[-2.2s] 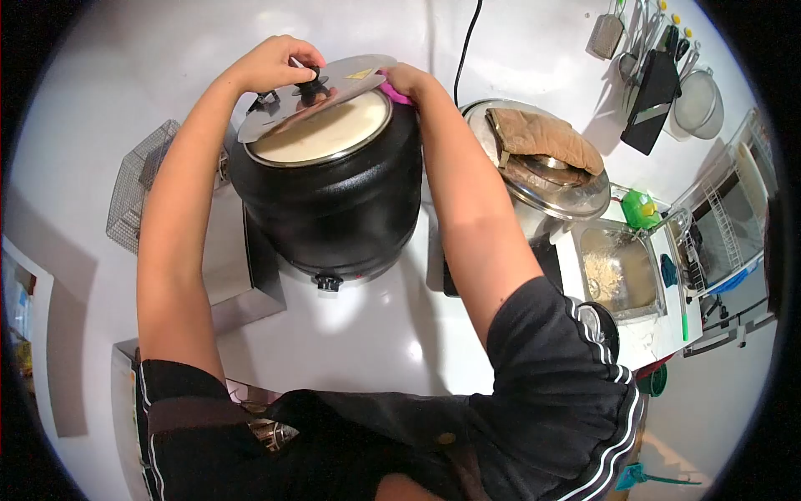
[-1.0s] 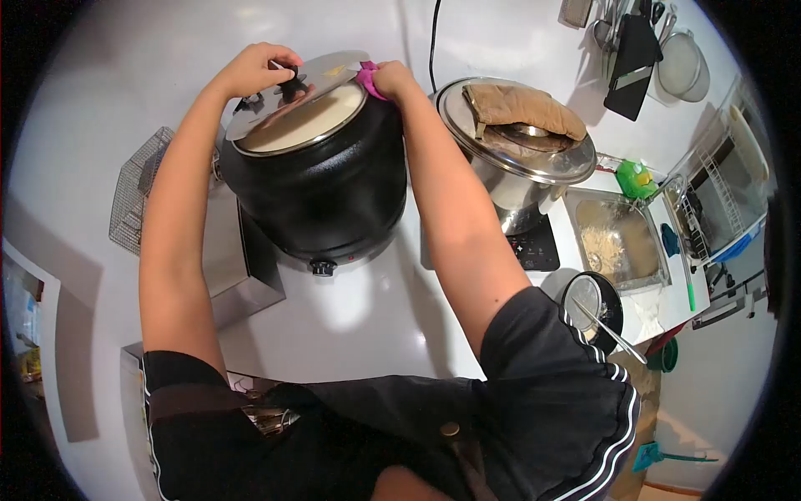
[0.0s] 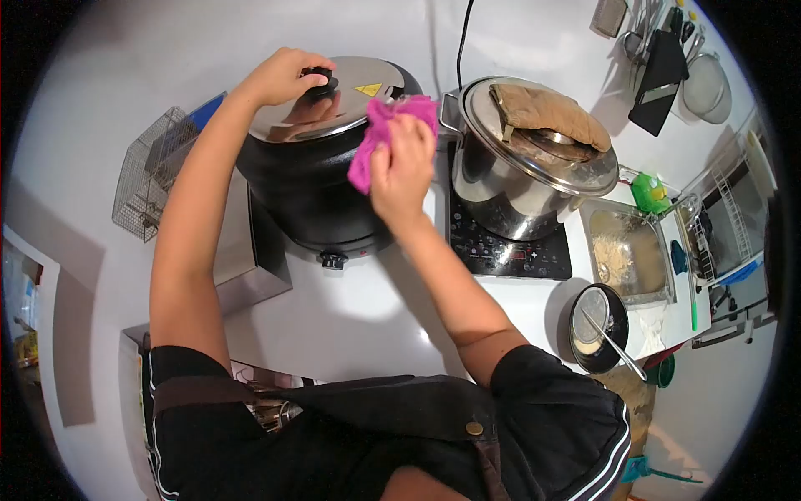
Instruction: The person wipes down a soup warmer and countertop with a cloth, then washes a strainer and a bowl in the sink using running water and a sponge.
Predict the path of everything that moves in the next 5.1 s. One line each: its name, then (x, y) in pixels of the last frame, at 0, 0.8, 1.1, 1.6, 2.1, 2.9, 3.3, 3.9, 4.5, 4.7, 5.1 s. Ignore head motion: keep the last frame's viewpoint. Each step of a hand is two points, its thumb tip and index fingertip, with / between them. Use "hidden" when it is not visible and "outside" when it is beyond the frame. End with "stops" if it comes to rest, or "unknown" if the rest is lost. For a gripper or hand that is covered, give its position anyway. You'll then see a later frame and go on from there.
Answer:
pink cloth: (390, 135) (391, 147) (332, 173) (406, 160) (411, 154) (414, 173) (406, 161) (283, 220) (313, 181) (300, 233) (346, 186)
steel soup warmer lid with black knob: (324, 96) (325, 96) (326, 95) (322, 97) (319, 99) (320, 97) (321, 99) (338, 97) (348, 94) (336, 97) (335, 96)
right hand: (382, 146)/(389, 125) (384, 141)/(389, 129) (289, 189)/(286, 165) (384, 165)/(414, 127) (412, 144)/(436, 123) (413, 172)/(431, 144) (409, 151)/(426, 128) (248, 215)/(244, 196) (284, 221)/(255, 202) (296, 231)/(275, 216) (334, 210)/(322, 179)

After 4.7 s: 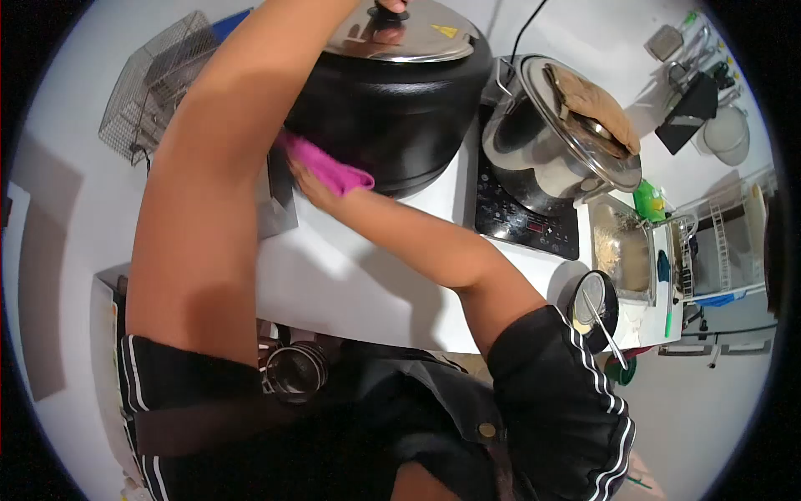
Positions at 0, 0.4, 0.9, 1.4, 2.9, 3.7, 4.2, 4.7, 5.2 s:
pink cloth: (325, 167) (416, 120) (390, 103) (462, 138) outside (279, 22) (412, 45) (294, 22) (487, 72)
left hand: (391, 9)/outside (392, 9)/outside (398, 7)/outside (394, 8)/outside (455, 38)/(400, 21) outside outside (468, 2)/outside outside
right hand: (320, 164)/(299, 143) (393, 144)/(392, 106) (348, 108)/(372, 68) (464, 124)/(475, 111) outside/(360, 2) (269, 41)/(289, 25) (353, 105)/(324, 71) (243, 108)/(229, 78) (481, 80)/(492, 58)

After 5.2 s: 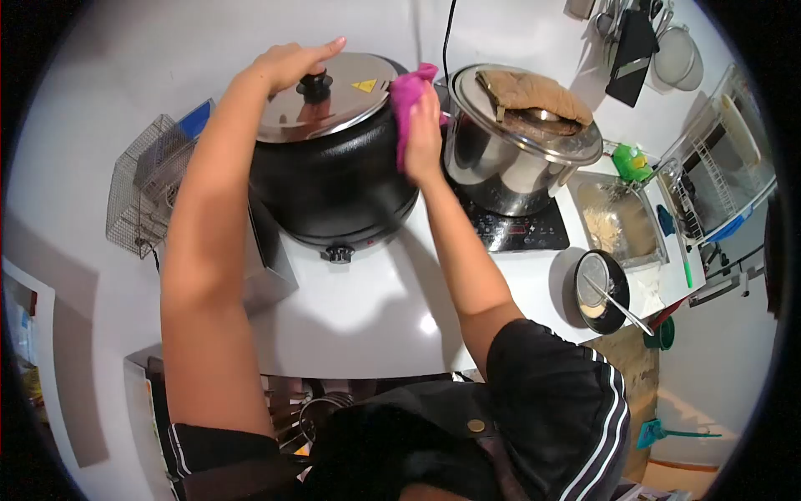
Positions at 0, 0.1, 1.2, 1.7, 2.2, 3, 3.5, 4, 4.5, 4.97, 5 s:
pink cloth: (412, 106) (427, 122) (315, 273) (429, 269) (242, 348) (352, 287) (346, 306) (367, 268) (253, 336) (452, 274) (457, 280)
left hand: (347, 48)/(310, 68) (345, 49)/(309, 65) (157, 425)/(179, 363) (205, 454)/(235, 422) (225, 454)/(262, 427) (242, 435)/(278, 417) (232, 439)/(267, 424) (227, 456)/(259, 439) (228, 454)/(258, 437) (288, 377)/(321, 373) (294, 376)/(327, 372)
right hand: (407, 116)/(413, 92) (426, 121)/(423, 105) (298, 275)/(294, 250) (406, 278)/(414, 248) (241, 359)/(226, 344) (341, 302)/(329, 288) (340, 317)/(328, 301) (348, 285)/(349, 262) (250, 357)/(241, 338) (439, 283)/(438, 255) (437, 293)/(435, 265)

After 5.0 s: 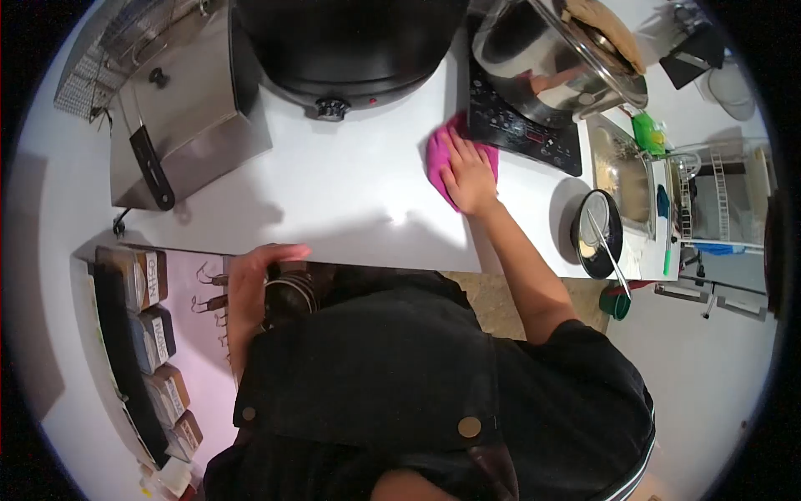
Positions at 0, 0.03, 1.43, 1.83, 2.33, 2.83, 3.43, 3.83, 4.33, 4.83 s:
pink cloth: (459, 160) (464, 168) (403, 150) (446, 90) (358, 180) (533, 226) (521, 228) (556, 273) (638, 211) (525, 102)
black bowl: (598, 234) (598, 234) (598, 234) (598, 234) (598, 234) (598, 234) (604, 241) (607, 238) (577, 262) (433, 258)
long-handled mesh strainer: (593, 219) (593, 219) (593, 219) (593, 219) (593, 219) (593, 219) (596, 221) (597, 217) (556, 241) (417, 253)
left hand: (247, 258)/(290, 254) (255, 257)/(298, 253) (299, 249)/(322, 250) (323, 243)/(334, 239) (288, 271)/(303, 267) (430, 257)/(440, 248) (579, 252)/(574, 248) (577, 252)/(571, 238) (529, 304)/(521, 274) (399, 311)/(385, 291)
right hand: (443, 167)/(447, 135) (438, 177)/(442, 146) (381, 162)/(383, 132) (422, 85)/(444, 67) (328, 193)/(337, 162) (506, 234)/(514, 204) (499, 253)/(507, 222) (554, 281)/(552, 254) (639, 211)/(641, 206) (511, 97)/(519, 80)

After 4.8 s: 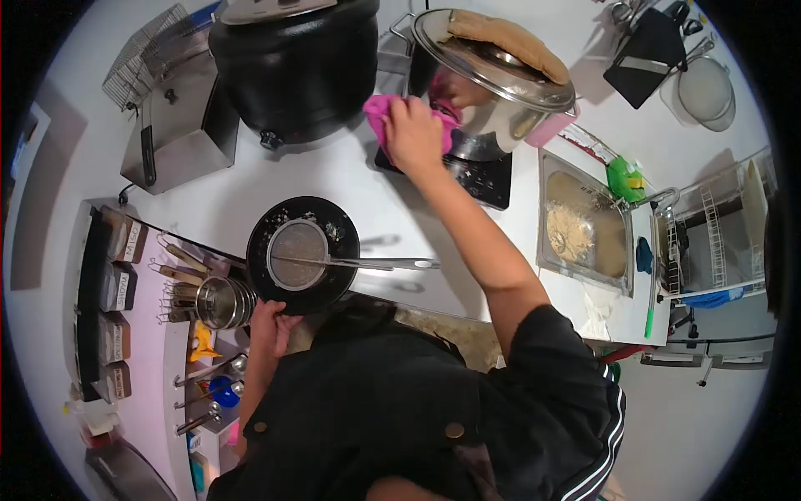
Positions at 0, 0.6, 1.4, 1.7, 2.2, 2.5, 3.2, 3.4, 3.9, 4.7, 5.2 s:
pink cloth: (407, 124) (400, 144) (549, 187) (442, 128) (422, 141) (534, 199) (557, 142) (564, 134) (510, 170) (543, 172) (541, 176)
black bowl: (303, 256) (272, 207) (284, 203) stops
long-handled mesh strainer: (298, 254) (269, 209) (276, 205) stops
left hand: (280, 305)/(276, 287) (247, 258)/(248, 250) (261, 304)/(262, 296) (340, 283)/(339, 280) (346, 274)/(345, 271) (338, 185)/(345, 179) (382, 77)/(381, 76) (341, 101)/(344, 96) (318, 136)/(324, 125) (319, 187)/(326, 178) (349, 194)/(358, 189)
right hand: (391, 121)/(399, 104) (380, 140)/(395, 120) (553, 188)/(555, 181) (425, 131)/(421, 119) (390, 142)/(394, 140) (531, 191)/(532, 191) (577, 118)/(562, 120) (573, 107)/(565, 110) (533, 143)/(530, 147) (547, 172)/(544, 159) (546, 176)/(543, 165)

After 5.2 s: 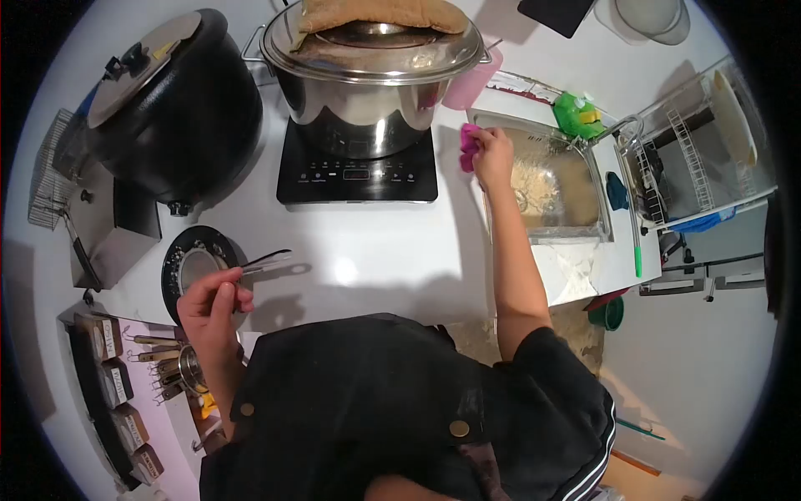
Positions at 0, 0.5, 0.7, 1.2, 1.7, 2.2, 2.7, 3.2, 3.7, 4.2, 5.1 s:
pink cloth: (471, 147) (466, 150) (423, 161) (425, 150) (424, 144) (429, 138) (426, 141) (421, 146) (437, 204) (338, 221) (461, 231)
left hand: (227, 281)/(236, 269) (245, 279)/(254, 267) (253, 277)/(263, 266) (197, 293)/(203, 278) (209, 287)/(216, 271) (211, 285)/(218, 269) (210, 283)/(218, 268) (209, 288)/(217, 272) (220, 292)/(228, 280) (197, 307)/(203, 293) (206, 293)/(215, 281)
right hand: (476, 145)/(469, 133) (468, 142)/(461, 135) (437, 163)/(423, 153) (437, 155)/(425, 146) (429, 152)/(419, 145) (429, 155)/(419, 149) (428, 154)/(420, 149) (427, 156)/(416, 150) (434, 198)/(422, 186) (326, 251)/(315, 231) (441, 248)/(439, 221)

